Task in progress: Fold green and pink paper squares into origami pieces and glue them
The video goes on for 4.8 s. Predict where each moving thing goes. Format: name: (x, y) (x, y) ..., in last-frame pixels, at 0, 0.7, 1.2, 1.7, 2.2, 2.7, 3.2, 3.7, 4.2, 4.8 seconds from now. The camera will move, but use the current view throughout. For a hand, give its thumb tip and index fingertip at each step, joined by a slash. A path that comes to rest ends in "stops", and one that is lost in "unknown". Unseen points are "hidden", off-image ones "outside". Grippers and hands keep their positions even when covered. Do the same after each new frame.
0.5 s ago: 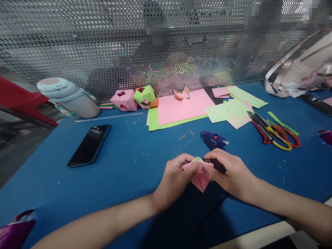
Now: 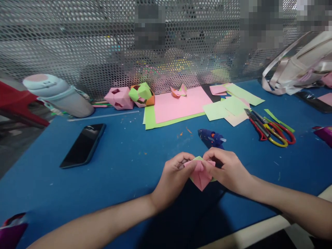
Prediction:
pink and green origami piece: (201, 172) (201, 173) (201, 174) (203, 178) (201, 168) (199, 164) (200, 169) (197, 167) (199, 171) (203, 176)
left hand: (198, 160)/(199, 163) (195, 159)/(197, 164) (198, 161)/(197, 164) (201, 167)/(199, 171) (196, 160)/(193, 160) (196, 156)/(193, 163) (202, 159)/(197, 162) (196, 154)/(203, 156) (197, 158)/(204, 160) (199, 162)/(201, 169)

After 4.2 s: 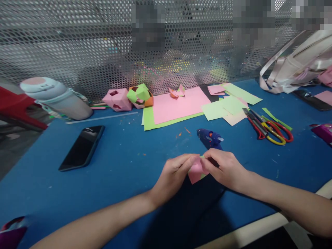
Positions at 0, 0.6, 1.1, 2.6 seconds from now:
pink and green origami piece: (197, 170) (201, 175) (201, 180) (184, 152)
left hand: (195, 158)/(202, 160) (198, 162)/(200, 168) (200, 167)/(202, 174) (184, 143)/(187, 145)
right hand: (204, 159)/(205, 166) (203, 160)/(202, 164) (205, 166)/(206, 170) (212, 151)/(208, 147)

